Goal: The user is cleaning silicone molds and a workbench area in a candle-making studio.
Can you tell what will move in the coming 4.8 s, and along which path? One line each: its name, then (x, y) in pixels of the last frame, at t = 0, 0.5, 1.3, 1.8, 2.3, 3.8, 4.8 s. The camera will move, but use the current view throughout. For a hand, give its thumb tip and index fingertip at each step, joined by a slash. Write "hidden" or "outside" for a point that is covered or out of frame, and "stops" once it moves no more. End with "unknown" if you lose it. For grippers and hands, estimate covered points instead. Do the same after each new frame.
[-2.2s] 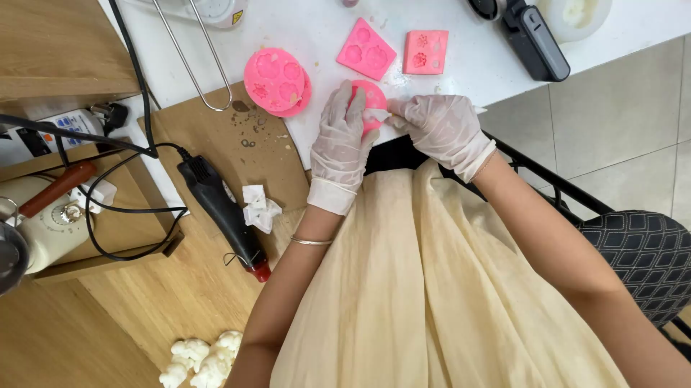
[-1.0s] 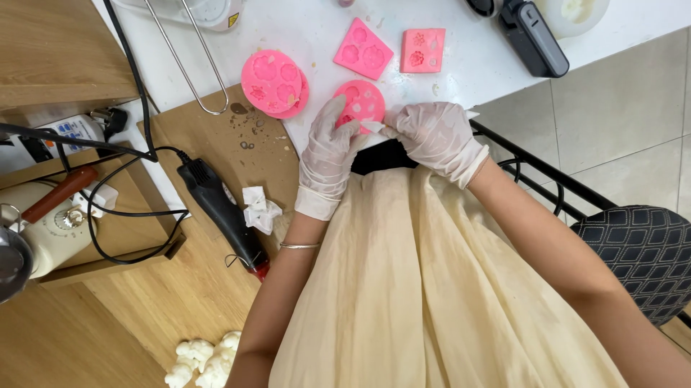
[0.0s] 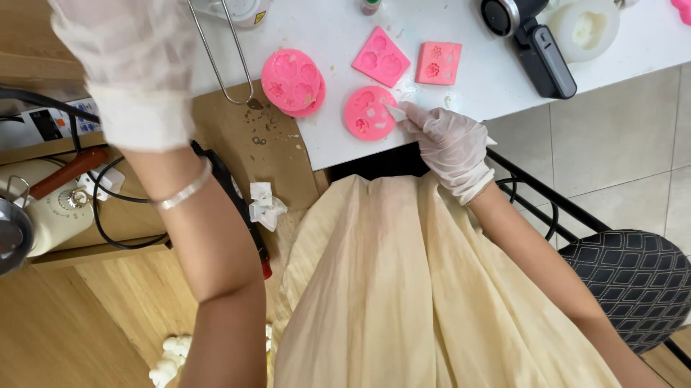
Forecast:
yellow-handled scraper tool: (434, 126) (430, 127) (423, 132) (421, 131) (422, 126) (415, 114) (416, 113)
left hand: outside (369, 138)/(360, 93) (377, 136)/(366, 93) (376, 134)/(366, 95) (380, 134)/(356, 89) stops
right hand: (406, 123)/(405, 107) (408, 122)/(400, 104) (409, 129)/(397, 109) (401, 129)/(401, 125) (399, 121)/(408, 126) (403, 116)/(390, 95) (392, 123)/(388, 103)

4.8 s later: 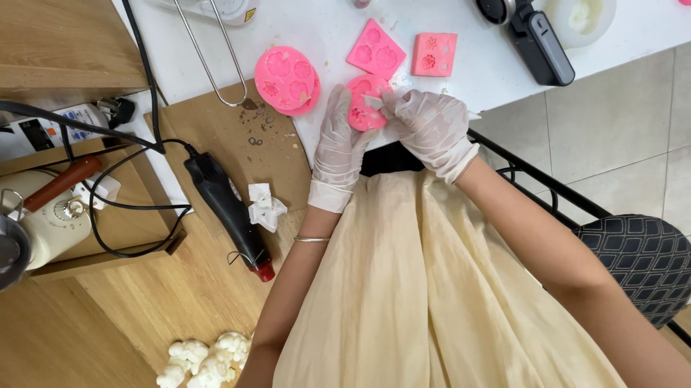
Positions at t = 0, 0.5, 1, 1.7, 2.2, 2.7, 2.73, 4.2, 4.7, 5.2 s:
yellow-handled scraper tool: (412, 109) (417, 109) (420, 111) (412, 130) (463, 148) (438, 113) (436, 110) (418, 132) (411, 130) (409, 129)
left hand: (373, 131)/(348, 90) (376, 131)/(349, 92) (378, 129)/(350, 92) (380, 131)/(346, 88) (369, 161)/(369, 131) (378, 136)/(348, 96) (378, 135)/(347, 95) (372, 118)/(337, 79) stops
right hand: (389, 120)/(384, 99) (398, 115)/(391, 94) (401, 110)/(394, 96) (389, 128)/(388, 110) (438, 137)/(439, 125) (431, 107)/(430, 88) (429, 108)/(426, 88) (419, 133)/(399, 116) (411, 130)/(395, 117) (411, 131)/(389, 117)

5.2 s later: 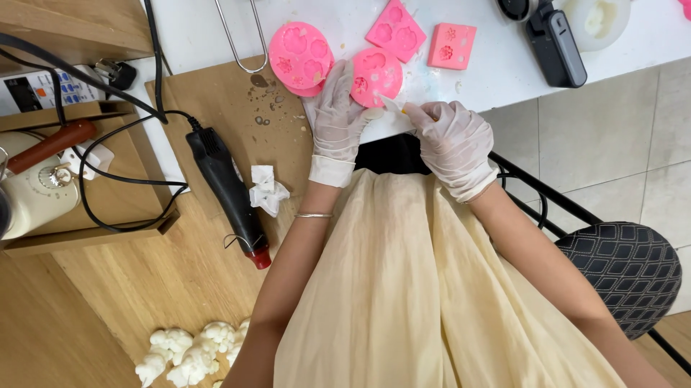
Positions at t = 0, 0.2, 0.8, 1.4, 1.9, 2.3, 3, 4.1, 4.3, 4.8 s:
yellow-handled scraper tool: (425, 121) (427, 120) (421, 113) (453, 110) (451, 105) (455, 104) (443, 82) (445, 89) stops
left hand: (382, 110)/(352, 65) (381, 111)/(353, 66) (388, 120)/(351, 68) (389, 105)/(350, 63) (386, 107)/(349, 64) (390, 117)/(346, 64) (398, 108)/(354, 53) (398, 104)/(352, 48) stops
right hand: (428, 122)/(407, 107) (431, 120)/(408, 101) (420, 114)/(402, 94) (459, 113)/(442, 96) (445, 104)/(438, 87) (456, 102)/(446, 86) (446, 84)/(429, 70) (457, 84)/(431, 72) (452, 89)/(429, 73) (451, 90)/(433, 76)

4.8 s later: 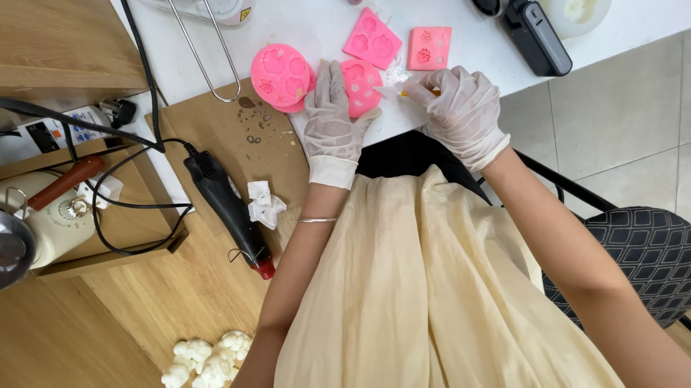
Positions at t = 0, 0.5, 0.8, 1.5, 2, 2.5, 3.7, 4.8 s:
yellow-handled scraper tool: (428, 93) (417, 106) (439, 93) (443, 91) (437, 100) stops
left hand: (381, 109)/(331, 62) (380, 110)/(331, 62) (389, 108)/(331, 58) (344, 82)/(331, 52) (371, 108)/(355, 115) (440, 94)/(393, 14) outside outside
right hand: (429, 94)/(409, 82) (419, 108)/(395, 93) (438, 97)/(424, 83) (444, 110)/(424, 88) (443, 134)/(438, 118) (491, 121)/(497, 99) (622, 42)/(612, 24) outside

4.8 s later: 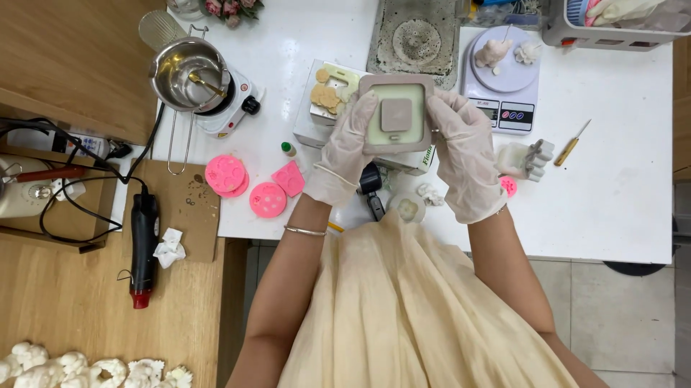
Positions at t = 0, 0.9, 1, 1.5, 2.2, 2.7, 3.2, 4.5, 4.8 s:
grey square silicone mold with pale green wax: (396, 113) (391, 121) (392, 121) (395, 116) (409, 108) (397, 100) (394, 95) (405, 100) (397, 96)
left hand: (367, 96)/(385, 88) (364, 90)/(377, 92) (362, 89)/(375, 91) (364, 87)/(382, 96) (385, 120)/(383, 113) (380, 119)/(375, 112) (378, 120)/(374, 108) (377, 112)/(372, 97) (394, 112)/(375, 76)
right hand: (436, 100)/(426, 95) (418, 106)/(412, 105) (417, 105)/(413, 103) (421, 96)/(418, 91) (437, 85)/(436, 80) (419, 99)/(427, 63) (388, 122)/(405, 81) (440, 96)/(441, 93) (422, 106)/(430, 88)

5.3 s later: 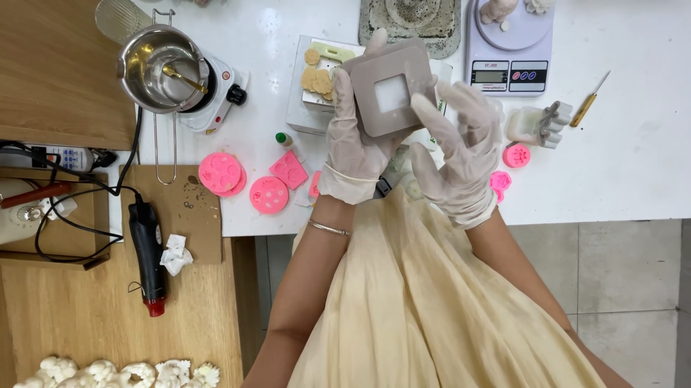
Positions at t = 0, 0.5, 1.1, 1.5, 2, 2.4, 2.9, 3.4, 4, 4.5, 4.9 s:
grey square silicone mold with pale green wax: (390, 89) (402, 92) (393, 102) (369, 116) (306, 129) (186, 96) (122, 72) (107, 75) (171, 180) (214, 207) (204, 260)
left hand: (327, 76)/(380, 33) (350, 74)/(394, 45) (352, 81)/(389, 54) (324, 96)/(363, 71) (260, 119)/(294, 89) (126, 92)/(160, 58) (93, 58)/(100, 47) (68, 71)/(79, 54) (137, 183)/(152, 153) (182, 209)/(201, 178) (171, 272)/(186, 233)
right hand: (415, 143)/(417, 103) (405, 132)/(406, 89) (431, 97)/(413, 69) (399, 109)/(382, 95) (334, 116)/(317, 112) (208, 71)/(191, 75) (172, 58)/(180, 48) (383, 141)/(385, 136) (531, 144)/(534, 144) (438, 187)/(437, 178) (439, 174)/(436, 153)

